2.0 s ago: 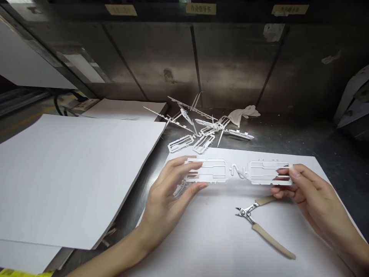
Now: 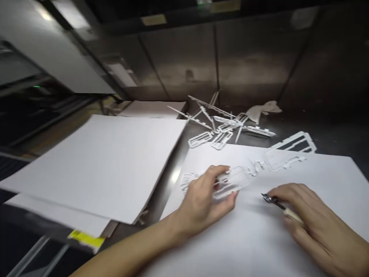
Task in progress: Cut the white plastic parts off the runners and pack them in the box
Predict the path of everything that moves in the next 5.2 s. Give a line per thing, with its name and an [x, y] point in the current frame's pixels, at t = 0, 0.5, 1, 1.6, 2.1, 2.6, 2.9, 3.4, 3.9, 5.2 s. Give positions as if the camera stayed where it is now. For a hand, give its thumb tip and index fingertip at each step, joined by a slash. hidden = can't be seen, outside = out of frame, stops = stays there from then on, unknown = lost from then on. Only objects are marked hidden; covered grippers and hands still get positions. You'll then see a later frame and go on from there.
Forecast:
beige-handled side cutters: [281, 206] [281, 205] [278, 206] [280, 208] [284, 193] [272, 190] [272, 191] [318, 189] [335, 184] [286, 204]
white plastic frame part: [231, 182] [242, 195] [244, 199] [243, 201] [235, 195] [208, 182] [202, 184] hidden hidden hidden
white plastic frame part with runner: [288, 152] [312, 168] [315, 171] [311, 170] [268, 165] [268, 165] [268, 165] [251, 166] [251, 194] [251, 194]
left hand: [232, 191]/[229, 169] [239, 201]/[242, 179] [242, 207]/[244, 182] [244, 213]/[237, 174] [235, 200]/[241, 176] [209, 183]/[205, 167] [201, 191]/[195, 172] [235, 197]/[229, 155] [245, 215]/[240, 175] [237, 203]/[242, 181]
right hand: [283, 221]/[267, 200] [276, 203]/[265, 199] [277, 208]/[270, 214] [275, 203]/[290, 229] [280, 195]/[296, 214] [260, 203]/[273, 193] [272, 194]/[272, 194] [288, 184]/[300, 190] [293, 183]/[313, 191] [277, 201]/[281, 215]

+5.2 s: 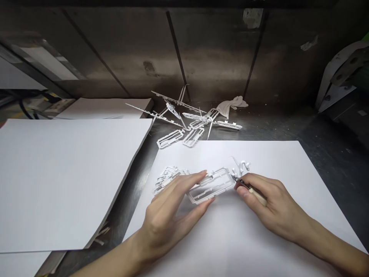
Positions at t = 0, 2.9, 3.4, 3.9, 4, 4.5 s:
beige-handled side cutters: [249, 188] [246, 195] stops
stack of white plastic frames: [168, 179] hidden hidden outside outside outside

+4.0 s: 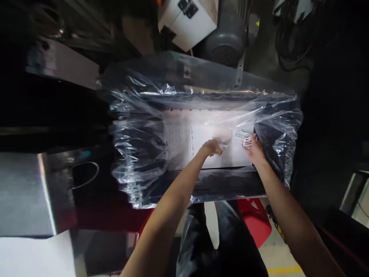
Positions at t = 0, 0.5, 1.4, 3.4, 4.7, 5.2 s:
stack of white plastic frames: [242, 139] [227, 138] [202, 139] stops
left hand: [225, 147]/[222, 147] [225, 137]/[224, 135] [206, 142]/[201, 139] [204, 156]/[200, 153] [210, 163]/[201, 153] [209, 160]/[202, 149]
right hand: [243, 138]/[244, 138] [225, 142]/[227, 138] [226, 131]/[237, 122] [204, 153]/[209, 143] [221, 149]/[223, 145] [209, 147]/[212, 146]

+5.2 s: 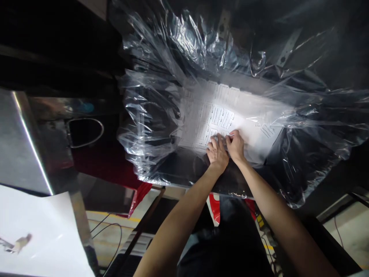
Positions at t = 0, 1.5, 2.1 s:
left hand: [222, 149]/[217, 135] [235, 144]/[232, 131] [220, 221]/[228, 214]
right hand: [225, 135]/[228, 135] [245, 108]/[250, 99] [256, 132]/[263, 125]

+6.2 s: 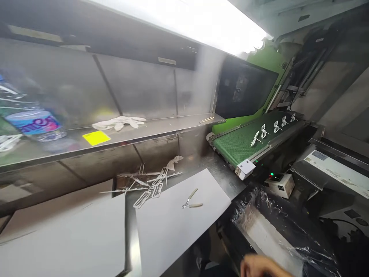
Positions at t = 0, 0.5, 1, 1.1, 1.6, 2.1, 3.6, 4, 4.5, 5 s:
beige-handled side cutters: [191, 202] [191, 202] [191, 202] [191, 202] [191, 202] [191, 202] [191, 202] [191, 202] [191, 202] [188, 194]
white plastic frame part with runner: [254, 142] [250, 136] [185, 162] [173, 166] [163, 164] [162, 166] [170, 169] [166, 173] [164, 192] [155, 179]
white plastic frame part: [257, 135] [252, 130] [147, 169] [126, 176] [118, 171] [117, 184] [128, 192] [122, 196] [137, 225] [131, 215]

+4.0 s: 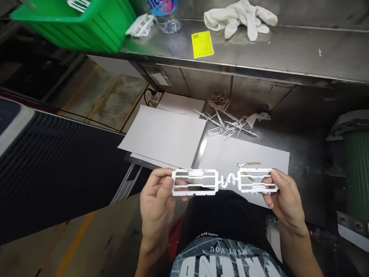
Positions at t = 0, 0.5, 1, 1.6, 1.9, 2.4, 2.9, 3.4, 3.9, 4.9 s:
beige-handled side cutters: [246, 165] [246, 165] [248, 163] [230, 179] [228, 179] [230, 176] [236, 174] [242, 172] [238, 171] [236, 178]
white plastic frame part with runner: [257, 181] [234, 162] [235, 151] [242, 151] [244, 152] [250, 155] [246, 160] [233, 170] [225, 169] [219, 178]
white plastic frame part: [195, 182] [202, 178] [200, 177] [202, 177] [204, 178] [212, 177] [224, 173] [209, 168] [204, 175] hidden
left hand: [173, 176]/[177, 171] [207, 183]/[205, 170] [205, 180]/[198, 168] [205, 181]/[198, 171] [207, 181]/[200, 172] [214, 182]/[209, 170] [227, 177]/[223, 168] [213, 171]/[205, 160] [225, 170]/[224, 170] [227, 180]/[228, 176]
right hand: [272, 170]/[264, 186] [247, 171]/[246, 164] [254, 175]/[245, 161] [227, 183]/[223, 180] [225, 182]/[221, 180] [229, 179]/[232, 188] [234, 173]/[237, 184] [239, 175]/[239, 175] [228, 175]/[233, 178] [239, 180]/[239, 195]

